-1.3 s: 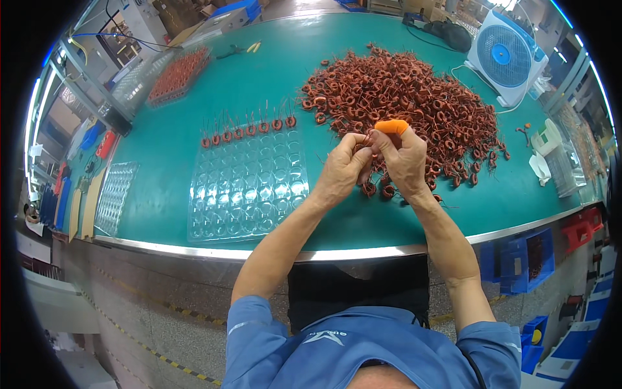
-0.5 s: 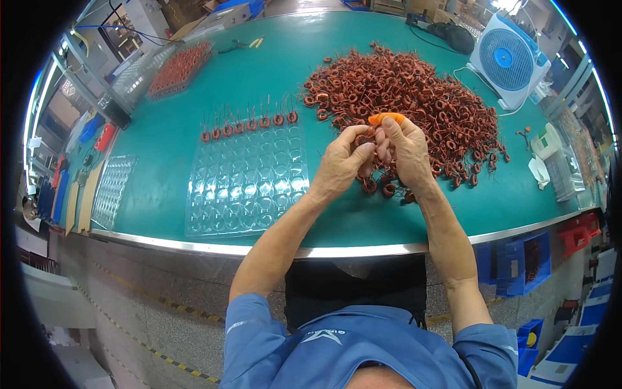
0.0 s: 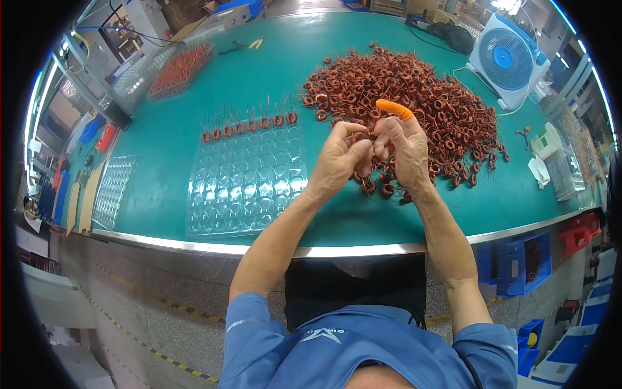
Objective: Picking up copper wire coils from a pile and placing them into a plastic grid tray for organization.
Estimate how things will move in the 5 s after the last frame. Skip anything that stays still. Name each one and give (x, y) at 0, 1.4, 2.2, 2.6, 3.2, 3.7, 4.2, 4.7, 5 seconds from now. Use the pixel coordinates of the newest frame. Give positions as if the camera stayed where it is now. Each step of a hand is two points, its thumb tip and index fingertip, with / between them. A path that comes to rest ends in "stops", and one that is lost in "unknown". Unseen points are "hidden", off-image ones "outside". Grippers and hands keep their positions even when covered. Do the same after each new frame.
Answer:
copper wire coil: (359, 138) (207, 151) (205, 145) stops
copper wire coil: hidden hidden hidden hidden (358, 145) (346, 136) (352, 136) (357, 135) (358, 138)
left hand: (369, 140)/(368, 130) (390, 185)/(395, 166) (365, 156)/(367, 154) (360, 145)/(362, 144) (350, 133)/(361, 139) (335, 123)/(345, 126) (357, 133)/(357, 118) (362, 139)/(364, 129) (366, 139)/(368, 133)
right hand: (392, 118)/(382, 112) (205, 138)/(209, 135) (371, 175)/(377, 159) (399, 132)/(396, 123) (371, 123)/(371, 120) (354, 119)/(354, 124) (366, 130)/(361, 138) (376, 130)/(371, 138) (380, 125)/(383, 120)

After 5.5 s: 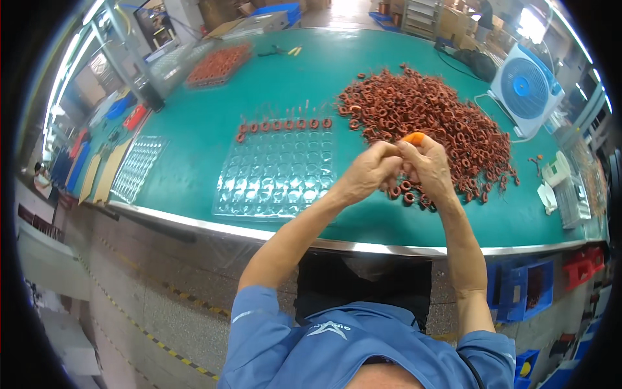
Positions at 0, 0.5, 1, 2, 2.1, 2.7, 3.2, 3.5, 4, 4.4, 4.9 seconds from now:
copper wire coil: (377, 156) (371, 170) (387, 188) (378, 197) (379, 198) (386, 197) (379, 189) (379, 195) (378, 204) (371, 208) (355, 200)
left hand: (397, 158)/(401, 158) (380, 166)/(385, 163) (390, 200)/(386, 180) (382, 203)/(384, 184) (384, 206)/(385, 185) (384, 203)/(384, 181) (369, 197)/(375, 178) (369, 202)/(378, 186) (384, 208)/(379, 190) (378, 209)/(381, 195) (357, 202)/(367, 198)
right hand: (404, 142)/(399, 146) (420, 152)/(412, 160) (403, 175)/(398, 188) (430, 174)/(397, 180) (431, 176)/(404, 179) (408, 185)/(395, 205) (401, 183)/(383, 202) (390, 187)/(385, 202) (401, 195)/(395, 206) (390, 199)/(380, 180) (392, 187)/(390, 175)

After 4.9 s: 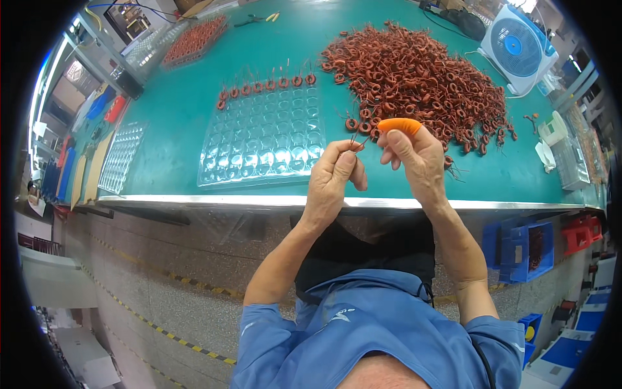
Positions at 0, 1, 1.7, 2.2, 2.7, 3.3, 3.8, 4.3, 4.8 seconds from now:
copper wire coil: (350, 150) (229, 101) stops
copper wire coil: (352, 124) hidden (361, 123) (346, 115) (339, 129) (344, 143) (322, 143) (343, 142) (351, 156)
left hand: (351, 152)/(362, 149) (301, 155)/(296, 142) (296, 153)/(294, 146) (293, 151)/(293, 147) (325, 122)/(338, 116) (331, 130)/(346, 131) (332, 148)/(331, 129) (347, 149)/(346, 133) (352, 155)/(362, 152)
right hand: (390, 133)/(386, 122) (231, 88)/(235, 86) (369, 137)/(366, 121) (344, 119)/(340, 110) (340, 142)/(338, 110) (348, 146)/(347, 138) (367, 128)/(356, 125) (380, 126)/(363, 142) (371, 137)/(366, 145)

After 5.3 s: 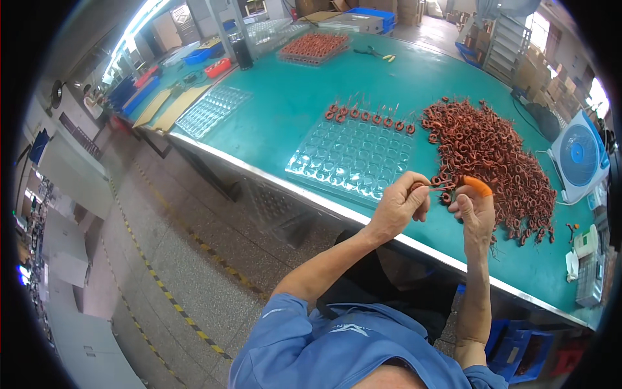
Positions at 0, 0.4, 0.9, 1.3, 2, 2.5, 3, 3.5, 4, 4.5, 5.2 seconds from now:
copper wire coil: (417, 189) (441, 204) (420, 199) (420, 200) (413, 204) (404, 196) (398, 183) (353, 115) (351, 120) stops
left hand: (427, 189)/(430, 188) (441, 216)/(444, 199) (431, 213)/(429, 199) (424, 200)/(428, 190) (422, 205)/(425, 199) (411, 195)/(419, 193) (391, 186)/(397, 176) (381, 281)/(389, 271) (380, 263)/(386, 246) (439, 260)/(459, 253) (458, 188)/(458, 198)
right hand: (461, 193)/(460, 186) (455, 194)/(445, 205) (443, 202)/(443, 205) (442, 195)/(436, 184) (448, 179)/(431, 190) (442, 181)/(431, 187) (410, 177)/(407, 172) (358, 105)/(357, 105) (404, 140)/(407, 132) (438, 217)/(437, 203) (468, 192)/(468, 176)

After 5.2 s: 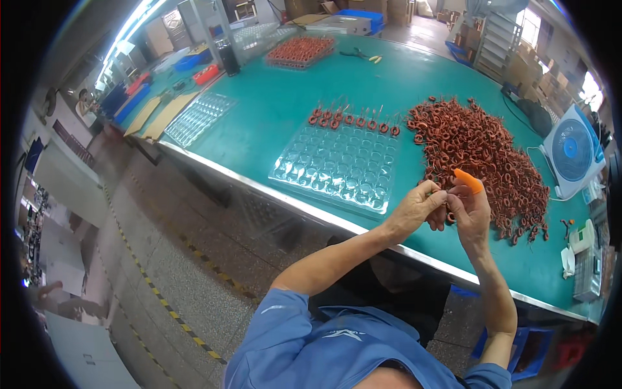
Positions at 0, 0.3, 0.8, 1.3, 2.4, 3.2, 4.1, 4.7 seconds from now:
copper wire coil: (442, 197) (443, 199) (443, 204) (444, 210) (405, 201) (401, 229) (433, 233) (422, 233)
left hand: (442, 190)/(443, 200) (444, 200)/(447, 197) (447, 213)/(449, 201) (447, 213)/(443, 210) (416, 210)/(420, 195) (410, 228)/(413, 224) (432, 232)/(433, 217) (423, 247)/(422, 229)
right hand: (452, 194)/(452, 177) (454, 192)/(442, 198) (459, 197)/(449, 195) (462, 207)/(457, 203) (432, 208)/(419, 206) (429, 222)/(422, 226) (449, 232)/(437, 234) (435, 235)/(432, 241)

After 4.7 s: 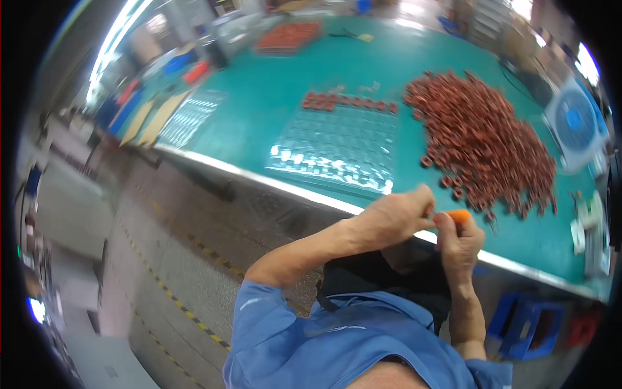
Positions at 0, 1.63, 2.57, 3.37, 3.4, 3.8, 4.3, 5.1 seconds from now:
copper wire coil: (428, 211) (369, 194) (343, 98) (338, 108) stops
left hand: (430, 226)/(426, 207) (374, 196)/(371, 182) (334, 159)/(329, 147) (331, 159)/(333, 156) (331, 159)/(333, 155) (333, 157)/(335, 154) (399, 173)/(395, 154) (384, 173)/(387, 160)
right hand: (441, 212)/(439, 219) (416, 206)/(424, 183) (349, 81)/(348, 78) (439, 175)/(430, 163) (439, 174)/(430, 162) (444, 170)/(435, 159) (446, 153)/(441, 148) (407, 155)/(408, 148)

